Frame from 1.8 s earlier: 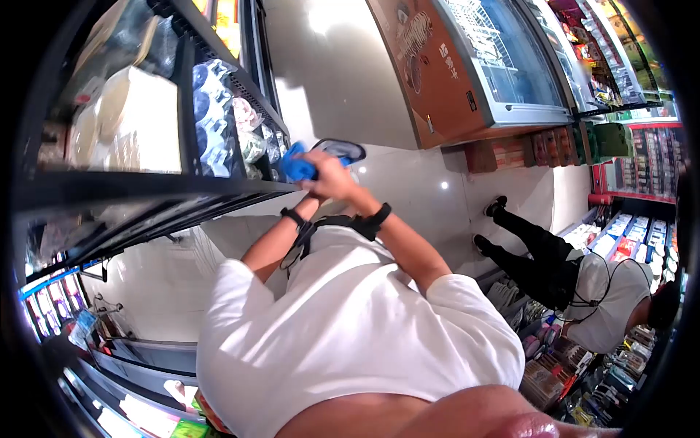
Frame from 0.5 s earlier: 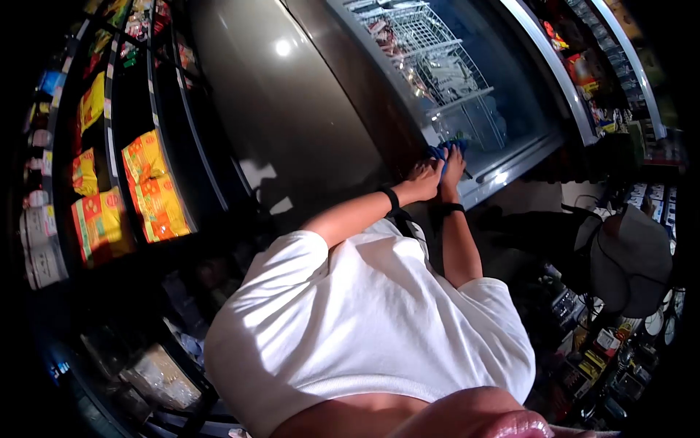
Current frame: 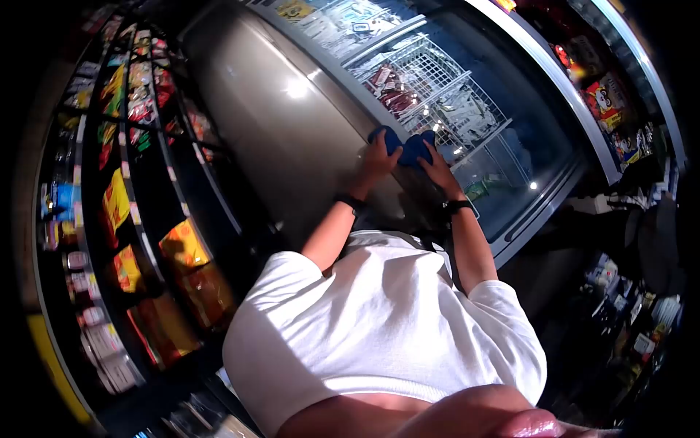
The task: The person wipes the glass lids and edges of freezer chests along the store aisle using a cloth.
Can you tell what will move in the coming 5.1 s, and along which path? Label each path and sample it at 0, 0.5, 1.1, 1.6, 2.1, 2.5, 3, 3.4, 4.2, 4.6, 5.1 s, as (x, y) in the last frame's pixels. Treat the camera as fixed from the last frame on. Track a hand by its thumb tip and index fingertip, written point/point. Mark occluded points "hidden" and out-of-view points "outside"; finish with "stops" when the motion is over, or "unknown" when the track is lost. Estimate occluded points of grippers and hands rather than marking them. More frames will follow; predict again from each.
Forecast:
blue and gray cleaning cloth: (405, 148) (407, 140) (316, 64) (300, 34) (319, 46) (292, 25) (306, 33) (325, 42) (261, 5) (269, 9) (288, 17)
left hand: (403, 152)/(388, 131) (392, 158)/(399, 136) (308, 83)/(302, 65) (294, 40)/(296, 28) (309, 54)/(316, 47) (285, 29)/(292, 23) (299, 32)/(305, 35) (313, 38)/(320, 43) (258, 1)/(260, 3) (265, 5)/(268, 8) (282, 15)/(291, 18)
right hand: (419, 159)/(425, 140) (389, 160)/(416, 133) (314, 72)/(328, 48) (297, 44)/(312, 35) (308, 52)/(322, 46) (293, 30)/(302, 32) (305, 31)/(311, 35) (324, 41)/(334, 50) (264, 2)/(270, 8) outside/(277, 9) (296, 7)/(289, 17)

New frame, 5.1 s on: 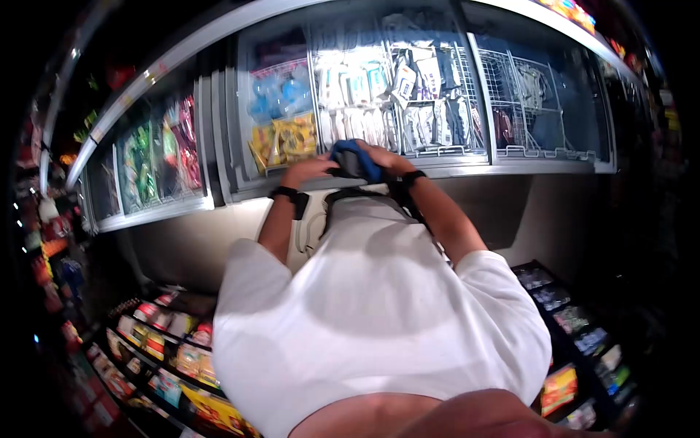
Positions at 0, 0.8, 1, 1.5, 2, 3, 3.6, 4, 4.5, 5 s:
blue and gray cleaning cloth: (353, 161) (483, 159) (470, 155) (303, 123) (301, 114) (343, 127) (430, 148) (455, 131) (490, 132) (487, 127)
left hand: (339, 167)/(337, 156) (465, 152)/(473, 138) (440, 148)/(450, 130) (290, 142)/(278, 121) (276, 121)/(257, 112) (337, 129)/(328, 115) (450, 153)/(442, 130) (477, 108)/(462, 91) (486, 119)/(477, 111) (485, 147)/(470, 138)
right hand: (360, 141)/(354, 160) (476, 179)/(489, 161) (451, 165)/(461, 144) (299, 148)/(289, 123) (314, 131)/(305, 112) (332, 171)/(327, 151) (432, 184)/(431, 164) (453, 162)/(450, 148) (493, 167)/(490, 152) (505, 168)/(499, 161)

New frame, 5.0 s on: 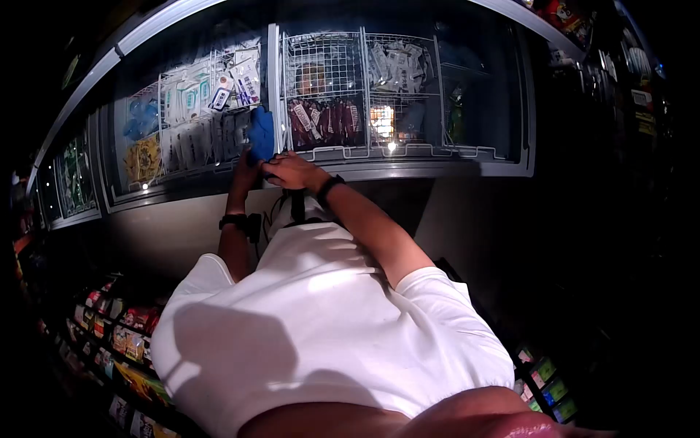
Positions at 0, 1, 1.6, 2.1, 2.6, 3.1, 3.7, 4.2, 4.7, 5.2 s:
blue and gray cleaning cloth: (261, 136) (425, 113) (424, 140) (270, 178) (288, 165) (349, 128) (488, 104) (522, 145) (443, 132) (435, 132)
left hand: (262, 159)/(252, 149) (433, 139)/(430, 120) (417, 158)/(414, 147) (277, 180)/(269, 181) (285, 170)/(269, 163) (347, 130)/(326, 112) (486, 105)/(479, 82) (520, 149)/(526, 130) (450, 149)/(449, 131) (436, 148)/(440, 130)
right hand: (272, 183)/(269, 175) (433, 143)/(435, 116) (420, 159)/(416, 135) (293, 185)/(286, 169) (312, 174)/(309, 163) (373, 143)/(370, 138) (497, 128)/(495, 124) (515, 166)/(517, 163) (449, 166)/(449, 159) (423, 165)/(422, 152)

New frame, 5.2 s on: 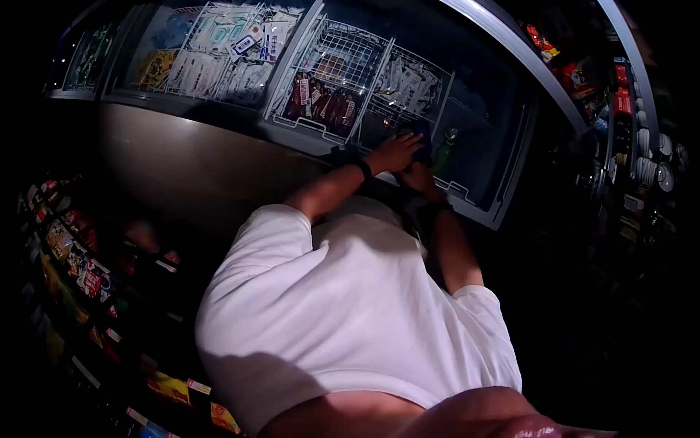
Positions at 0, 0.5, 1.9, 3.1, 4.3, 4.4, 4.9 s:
blue and gray cleaning cloth: (416, 145) (314, 127) (473, 148) (268, 116) (473, 151) (470, 156) (391, 161)
left hand: (410, 159)/(421, 144) (307, 147)/(312, 124) (453, 160)/(466, 151) (270, 138)/(263, 123) (455, 172)/(462, 162) (446, 176)/(452, 165) (370, 157)/(365, 154)
right hand: (393, 170)/(396, 160) (323, 152)/(345, 148) (486, 159)/(485, 156) (279, 123)/(294, 121) (492, 141)/(492, 144) (485, 146)/(486, 149) (408, 163)/(411, 159)

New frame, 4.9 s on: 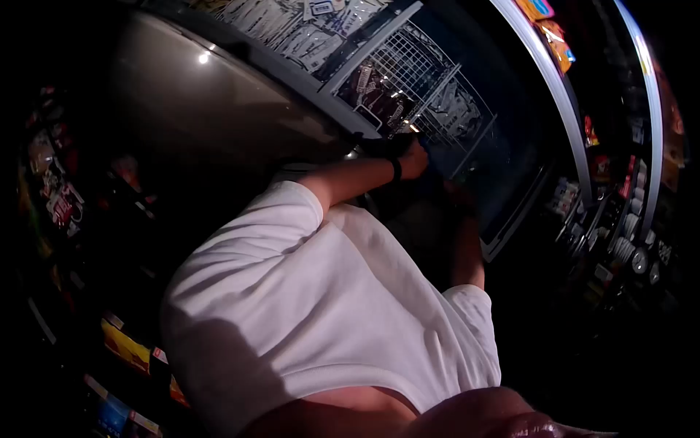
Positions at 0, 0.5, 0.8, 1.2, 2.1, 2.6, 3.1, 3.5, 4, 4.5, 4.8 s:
blue and gray cleaning cloth: (430, 177) (328, 90) (334, 60) (375, 28) (271, 48) (199, 9) (233, 3) (298, 8) (282, 27) outside outside
left hand: (418, 169)/(413, 163) (319, 87)/(315, 78) (314, 65)/(306, 58) (371, 34)/(357, 29) (249, 38)/(250, 39) (186, 11)/(185, 3) outside outside (295, 31)/(312, 27) outside (177, 4)/(176, 2)
right hand: (441, 183)/(442, 180) (338, 107)/(358, 114) (353, 63)/(372, 63) (390, 15)/(400, 16) (281, 51)/(294, 51) (197, 17)/(211, 12) (229, 19)/(239, 19) (286, 27)/(293, 32) (247, 44)/(263, 41) outside/(200, 6) (177, 10)/(192, 9)

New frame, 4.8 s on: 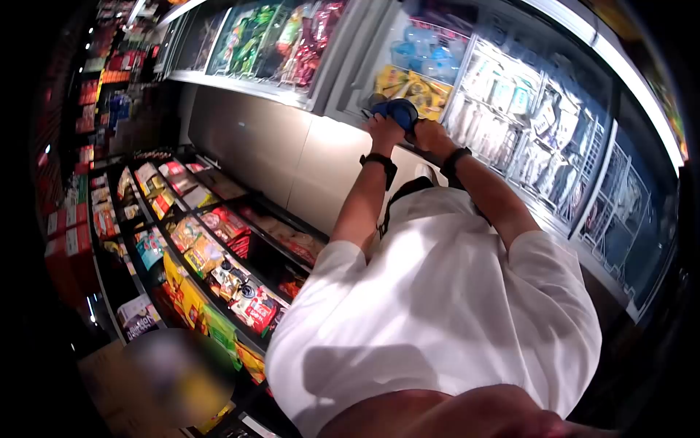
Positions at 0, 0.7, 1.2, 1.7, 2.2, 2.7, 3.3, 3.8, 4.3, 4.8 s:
blue and gray cleaning cloth: (399, 115) (532, 181) (387, 100) (309, 86) (283, 72) (285, 58) (267, 75) (244, 67) (279, 39) (285, 56)
left hand: (400, 126)/(391, 119) (511, 185)/(508, 182) (364, 97)/(370, 89) (292, 101)/(294, 97) (281, 90)/(278, 81) (279, 79)/(277, 56) (260, 103)/(255, 75) (240, 99)/(237, 78) (266, 58)/(271, 47) (268, 66)/(274, 61)
right hand: (407, 137)/(421, 132) (523, 201)/(542, 203) (406, 139)/(421, 133) (324, 104)/(326, 95) (287, 81)/(285, 77) (283, 74)/(284, 66) (268, 91)/(272, 78) (229, 74)/(245, 62) (272, 34)/(286, 31) (282, 49)/(306, 48)

